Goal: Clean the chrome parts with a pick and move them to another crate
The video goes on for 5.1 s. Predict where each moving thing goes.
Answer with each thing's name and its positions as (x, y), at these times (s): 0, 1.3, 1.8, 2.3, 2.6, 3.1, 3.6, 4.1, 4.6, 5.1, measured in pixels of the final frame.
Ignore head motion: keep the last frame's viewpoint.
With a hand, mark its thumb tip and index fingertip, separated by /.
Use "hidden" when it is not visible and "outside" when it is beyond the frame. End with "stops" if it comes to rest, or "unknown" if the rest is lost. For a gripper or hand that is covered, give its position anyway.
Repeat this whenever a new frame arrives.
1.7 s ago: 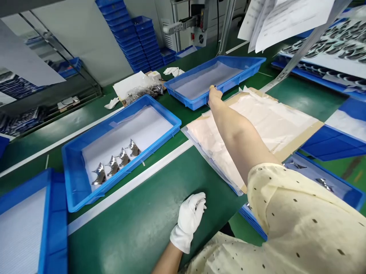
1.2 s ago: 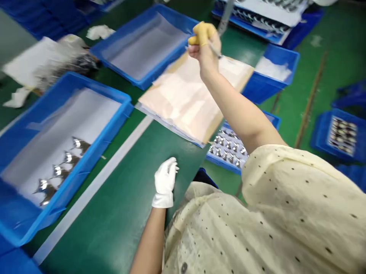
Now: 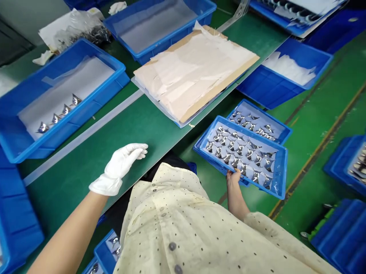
blue crate of chrome parts: hidden (81, 164) (95, 166) (72, 163) (51, 160) stops
thin metal pick: hidden (156, 175) (126, 107) (109, 127) (75, 121) (75, 136) (78, 140) (65, 146) (47, 152) (62, 143)
pointed chrome part: hidden outside outside (75, 129) outside outside outside outside outside outside
left hand: (145, 150)/(147, 149) (17, 269)/(14, 259) (35, 241)/(35, 239) unknown

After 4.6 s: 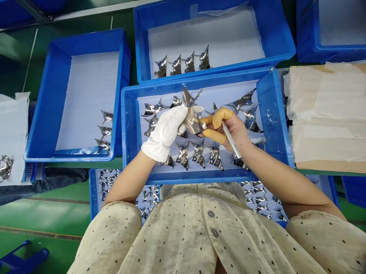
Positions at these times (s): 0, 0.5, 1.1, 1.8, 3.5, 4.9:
thin metal pick: (229, 135) (234, 130) (242, 126) (237, 120) (209, 109) (202, 123)
pointed chrome part: (192, 113) (202, 107) (205, 98) (164, 82) (92, 89) (177, 118)
left hand: (188, 104)/(198, 114) (178, 101)/(195, 121) (196, 117)/(197, 121) (154, 100)/(155, 103) (82, 70)/(79, 74) (191, 134)/(187, 106)
right hand: (203, 134)/(217, 127) (208, 124)/(218, 122) (213, 118)/(224, 116) (212, 115)/(219, 116) (189, 111)/(199, 106) (184, 126)/(193, 122)

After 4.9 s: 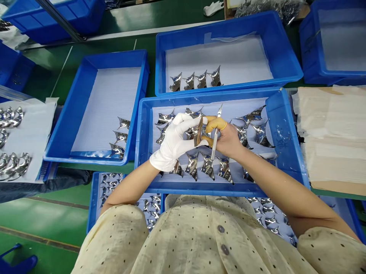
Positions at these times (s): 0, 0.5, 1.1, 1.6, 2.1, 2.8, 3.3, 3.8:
thin metal pick: (216, 135) (221, 139) (227, 132) (218, 120) (209, 117) (231, 130) (225, 134) (229, 135)
pointed chrome part: (199, 131) (199, 127) (131, 95) (125, 111) stops
pointed chrome part: (194, 113) (194, 113) (194, 113) (194, 113) (197, 120) (197, 123) (202, 128) (199, 123)
left hand: (206, 146)/(205, 120) (195, 130)/(198, 116) (122, 94)/(124, 98) (131, 103)/(118, 110) (192, 128)/(192, 118) (209, 133)/(205, 128) (209, 140)/(204, 119) (197, 123)/(198, 124)
right hand: (198, 138)/(207, 135) (199, 146)/(210, 134) (206, 131)/(208, 133) (203, 120)/(207, 117) (206, 114)/(207, 109) (212, 124)/(219, 121) (206, 129)/(214, 126) (208, 131)/(214, 127)

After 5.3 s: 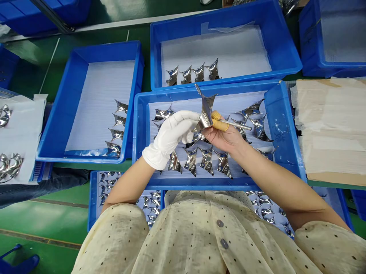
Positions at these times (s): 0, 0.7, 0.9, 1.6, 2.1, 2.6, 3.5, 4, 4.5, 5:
thin metal pick: (233, 124) (237, 128) (232, 124) (208, 119) (175, 110) (226, 125) (223, 131) (222, 127) (215, 127) (207, 127)
pointed chrome part: (206, 109) (210, 105) (172, 76) (123, 93) stops
pointed chrome part: (163, 114) (163, 114) (163, 114) (163, 114) (166, 113) (205, 116) (207, 123) (206, 121) (194, 125) (199, 125)
left hand: (194, 120)/(198, 121) (195, 122)/(195, 119) (154, 94)/(152, 96) (123, 70)/(123, 74) (169, 116)/(167, 109) (201, 122)/(200, 124) (206, 136)/(202, 122) (189, 122)/(194, 115) (189, 120)/(193, 123) (195, 124)/(194, 126)
right hand: (208, 121)/(215, 118) (210, 123)/(219, 121) (211, 120)/(216, 119) (190, 122)/(198, 117) (177, 111)/(177, 104) (208, 117)/(215, 112) (207, 123)/(206, 118) (209, 124)/(207, 107) unknown

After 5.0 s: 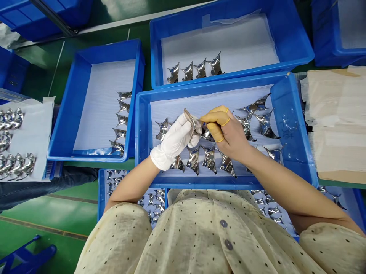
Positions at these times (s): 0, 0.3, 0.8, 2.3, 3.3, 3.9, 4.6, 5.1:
thin metal pick: (208, 125) (205, 128) (197, 132) (203, 126) (204, 128) (215, 113) (211, 118) (227, 123)
pointed chrome part: (193, 122) (193, 123) (190, 121) (188, 122) (190, 124) (200, 130) (196, 127) (197, 126)
right hand: (209, 125)/(199, 122) (204, 128)/(198, 128) (200, 134)/(195, 132) (201, 130)/(201, 129) (201, 131)/(201, 130) (215, 114)/(213, 112) (215, 120)/(207, 118) (201, 139)/(200, 126)

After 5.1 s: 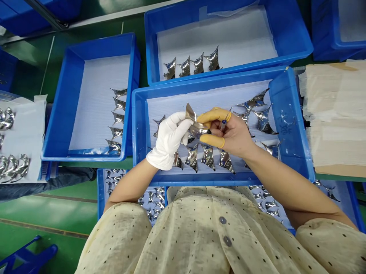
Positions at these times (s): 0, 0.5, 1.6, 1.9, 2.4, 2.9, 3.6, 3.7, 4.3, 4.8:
thin metal pick: (225, 119) (239, 104) (239, 109) (229, 117) (212, 126) (259, 30) (251, 74) (250, 82) (239, 141) (223, 127)
pointed chrome part: (194, 122) (207, 114) (205, 121) (193, 110) (175, 102) (240, 37) (229, 56) stops
pointed chrome part: hidden hidden hidden hidden (231, 117) (231, 117) (231, 117) (233, 119) hidden (183, 98)
left hand: (193, 119)/(193, 120) (200, 131)/(200, 130) (198, 122)/(195, 138) (189, 112)/(189, 124) (177, 103)/(183, 120) (178, 105)/(185, 101) (175, 102)/(178, 99) (180, 104)/(183, 102) (192, 113)/(194, 109) (193, 124)/(197, 114)
right hand: (199, 136)/(198, 122) (218, 107)/(207, 102) (212, 109)/(212, 105) (205, 118)/(202, 120) (192, 133)/(196, 122) (247, 49)/(259, 44) (218, 109)/(222, 104) (223, 117)/(223, 113) (225, 131)/(217, 132) (205, 124)/(200, 124)

